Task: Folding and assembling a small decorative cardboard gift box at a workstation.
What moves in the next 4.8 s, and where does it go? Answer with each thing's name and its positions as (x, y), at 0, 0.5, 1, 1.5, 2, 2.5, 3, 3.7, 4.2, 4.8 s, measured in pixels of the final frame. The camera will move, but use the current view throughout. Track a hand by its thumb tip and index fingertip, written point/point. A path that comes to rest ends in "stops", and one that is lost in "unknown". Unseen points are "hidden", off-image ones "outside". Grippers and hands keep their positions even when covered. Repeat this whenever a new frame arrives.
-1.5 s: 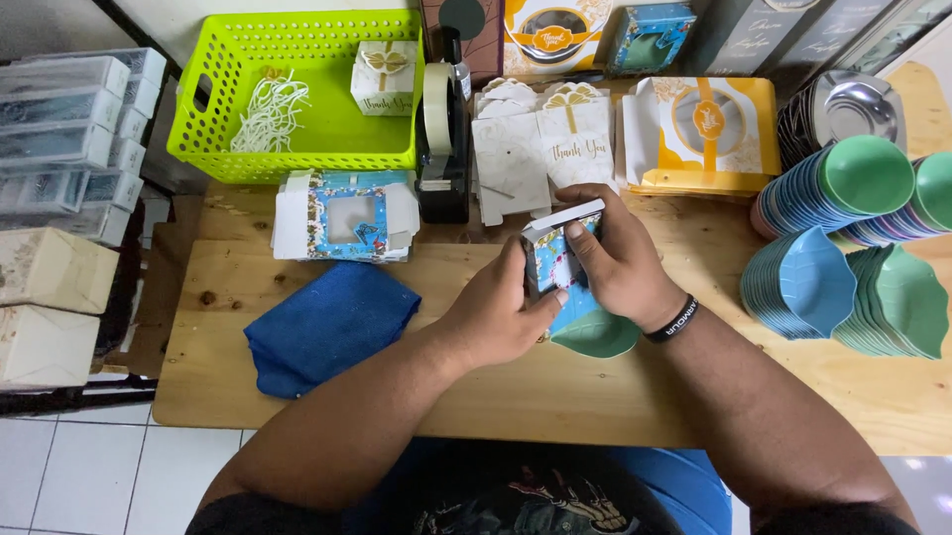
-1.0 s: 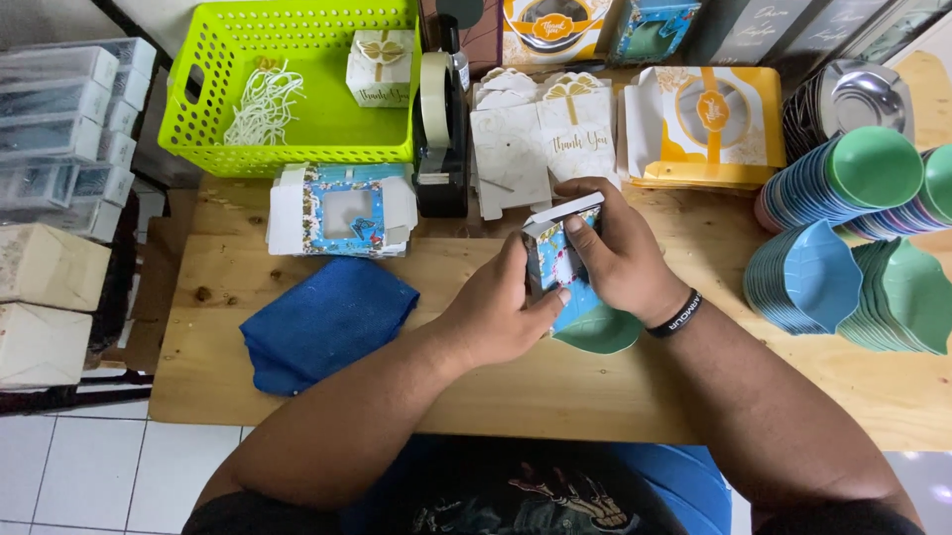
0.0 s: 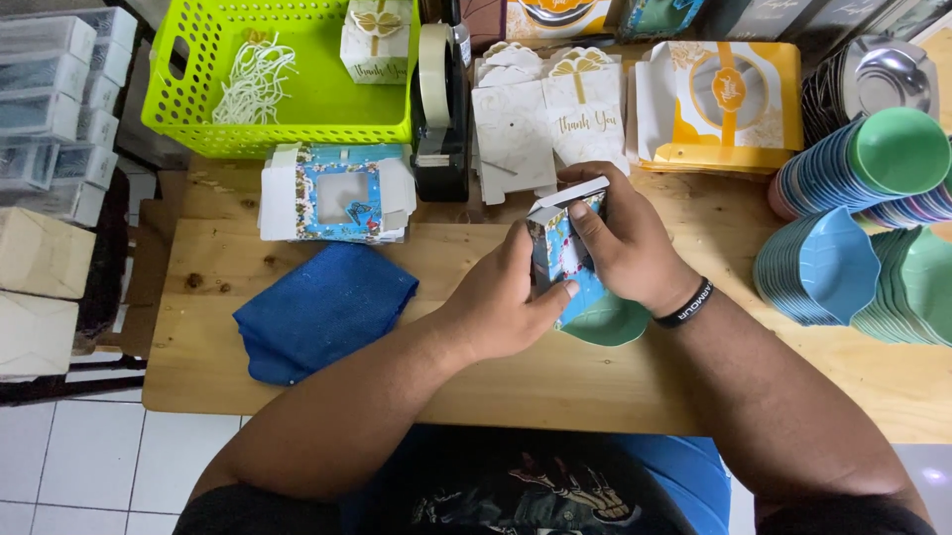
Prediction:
small blue floral cardboard gift box: (570, 250) (570, 251) (570, 251) (569, 249) (571, 247) (567, 246) (562, 237) (551, 250) (542, 251) (543, 254)
left hand: (568, 280)/(542, 236) (565, 284)/(544, 239) (567, 283)/(544, 239) (567, 279)/(545, 233) (559, 275)/(545, 229) (550, 250)/(551, 220) (544, 246)/(527, 194) (524, 226)/(530, 163) (525, 216)/(508, 186) (528, 222)/(520, 190)
right hand: (577, 195)/(564, 167) (576, 197)/(563, 170) (575, 195)/(563, 169) (581, 194)/(565, 169) (591, 200)/(573, 176) (586, 197)/(578, 153) (587, 205)/(585, 144) (584, 214)/(567, 185) (576, 213)/(558, 190) (578, 210)/(542, 182)

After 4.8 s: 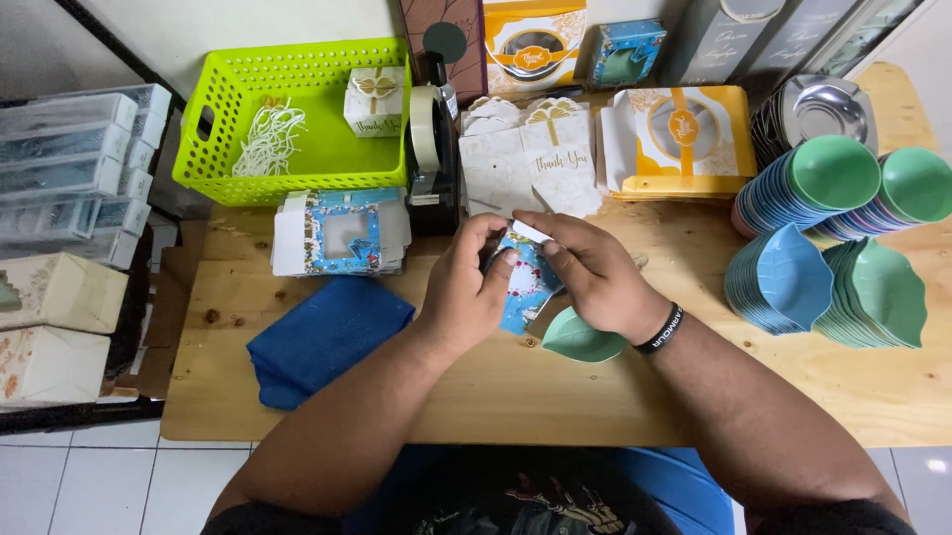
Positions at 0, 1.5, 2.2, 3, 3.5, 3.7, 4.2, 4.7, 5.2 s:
left hand: (510, 250)/(501, 222) (543, 310)/(517, 230) (541, 307)/(513, 230) (544, 312)/(509, 231) (549, 311)/(519, 231) (548, 310)/(524, 230) stops
right hand: (550, 237)/(518, 215) (548, 241)/(518, 205) (550, 246)/(518, 207) (546, 249)/(506, 213) (546, 246)/(515, 213) (544, 246)/(516, 214) (535, 249)/(510, 219) (521, 258)/(508, 223) (524, 259)/(514, 217)

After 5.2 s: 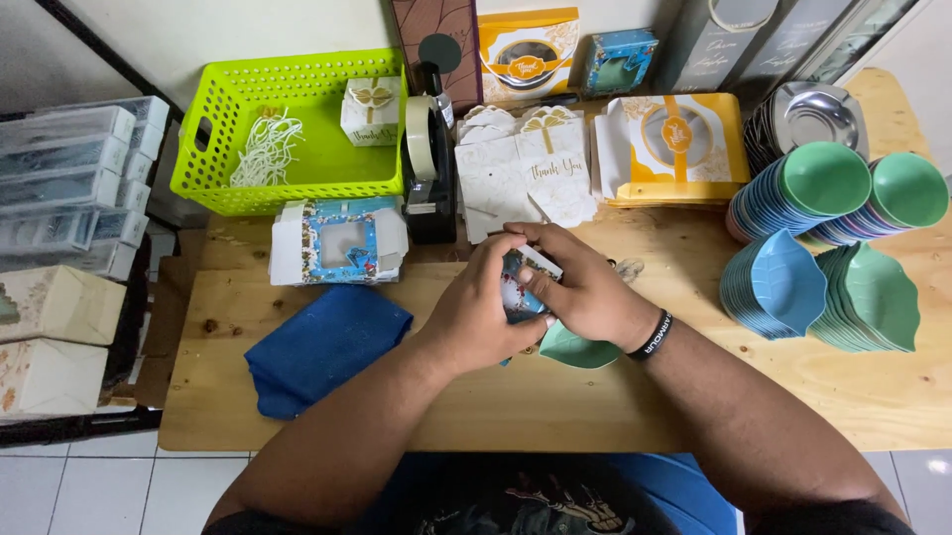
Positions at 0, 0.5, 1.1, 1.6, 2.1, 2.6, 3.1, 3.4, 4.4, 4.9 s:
left hand: (541, 319)/(522, 235) (544, 321)/(523, 239) (547, 324)/(525, 243) (545, 326)/(525, 247) (546, 327)/(526, 249) stops
right hand: (520, 266)/(509, 224) (515, 267)/(505, 223) (512, 273)/(504, 234) (511, 275)/(503, 235) (513, 278)/(502, 238) (513, 279)/(503, 239) (512, 280)/(500, 240) stops

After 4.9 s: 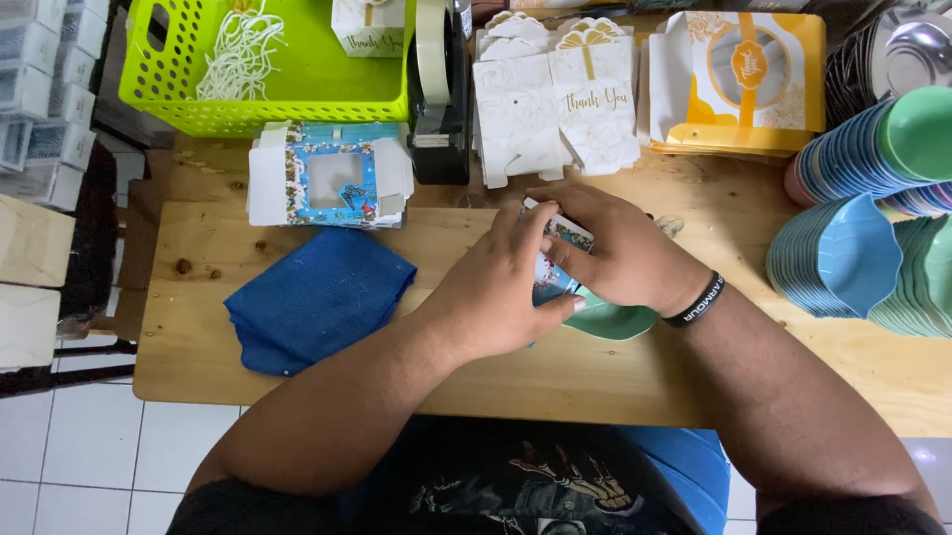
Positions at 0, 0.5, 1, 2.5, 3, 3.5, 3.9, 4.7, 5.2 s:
left hand: (570, 300)/(553, 205) (569, 303)/(554, 205) (571, 302)/(554, 204) (571, 301)/(554, 205) (577, 314)/(550, 212) stops
right hand: (535, 237)/(518, 187) (535, 239)/(523, 187) (540, 243)/(525, 191) (534, 247)/(521, 196) (542, 248)/(525, 203) stops

